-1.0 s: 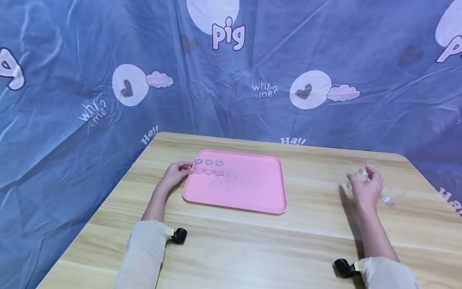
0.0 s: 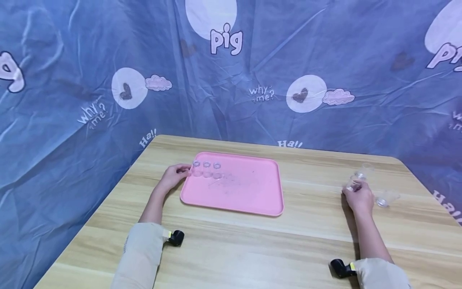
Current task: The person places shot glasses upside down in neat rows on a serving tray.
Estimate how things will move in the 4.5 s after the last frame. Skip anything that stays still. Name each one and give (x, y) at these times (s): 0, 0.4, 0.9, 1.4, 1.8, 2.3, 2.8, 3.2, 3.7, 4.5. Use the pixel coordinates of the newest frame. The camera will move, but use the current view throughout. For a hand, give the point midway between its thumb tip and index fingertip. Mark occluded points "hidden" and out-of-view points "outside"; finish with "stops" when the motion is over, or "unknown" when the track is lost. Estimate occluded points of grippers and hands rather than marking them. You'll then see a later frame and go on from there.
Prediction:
clear shot glass: (352, 184) (351, 185) (351, 183) (347, 180) (339, 176) (325, 172) (312, 170) (302, 167) (283, 163) (255, 162)
right hand: (358, 187) (357, 189) (357, 189) (351, 185) (343, 180) (327, 176) (314, 174) (305, 171) (287, 166) (259, 164)

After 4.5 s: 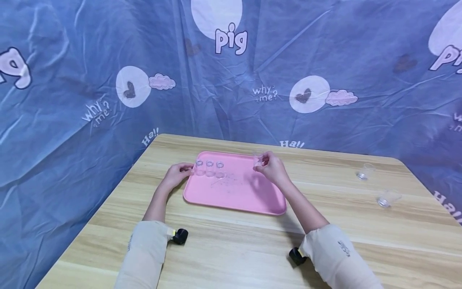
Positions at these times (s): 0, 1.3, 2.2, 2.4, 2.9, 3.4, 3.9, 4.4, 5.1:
clear shot glass: (258, 161) (240, 164) (231, 169) stops
right hand: (262, 164) (248, 163) (233, 165) (232, 166) (234, 163) (265, 157) (316, 156) (358, 167) (402, 184)

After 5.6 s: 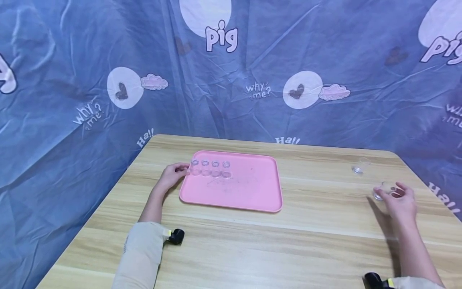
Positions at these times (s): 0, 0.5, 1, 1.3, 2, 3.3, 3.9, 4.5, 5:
clear shot glass: (383, 192) (382, 192) (383, 192) (383, 191) (379, 191) (344, 176) (323, 168) (301, 163) (281, 159)
right hand: (396, 187) (390, 193) (389, 198) (388, 198) (385, 197) (349, 178) (326, 171) (305, 166) (285, 163)

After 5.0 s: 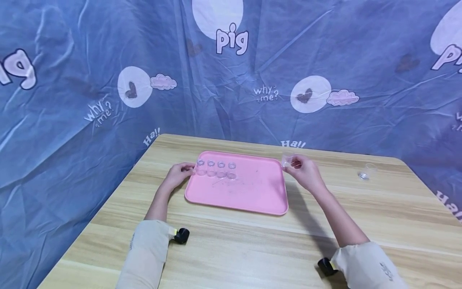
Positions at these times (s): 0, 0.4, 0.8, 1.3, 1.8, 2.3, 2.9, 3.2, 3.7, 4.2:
clear shot glass: (288, 162) (271, 161) (262, 162) (254, 163) (251, 162) (250, 165) (250, 165) (251, 166) (247, 169) (243, 170)
right hand: (292, 166) (275, 165) (265, 165) (256, 166) (254, 169) (259, 170) (261, 167) (259, 165) (249, 165) (245, 166)

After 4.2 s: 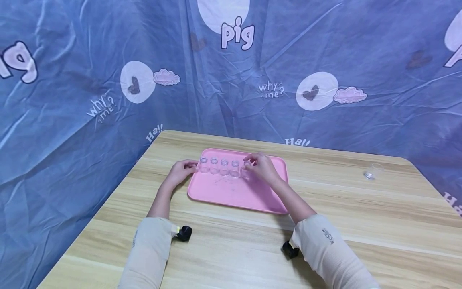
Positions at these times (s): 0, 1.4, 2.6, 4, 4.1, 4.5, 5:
right hand: (249, 165) (257, 159) (353, 155) (384, 175) (384, 175) (379, 176) (377, 177)

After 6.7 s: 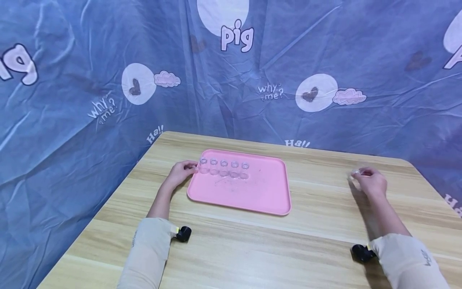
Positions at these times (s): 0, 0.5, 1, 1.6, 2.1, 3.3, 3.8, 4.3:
clear shot glass: (358, 172) (347, 168) (334, 165) (320, 163) (307, 163) (281, 163) (274, 165) (268, 166)
right hand: (363, 173) (352, 171) (339, 168) (324, 166) (313, 165) (285, 167) (282, 171) (280, 168)

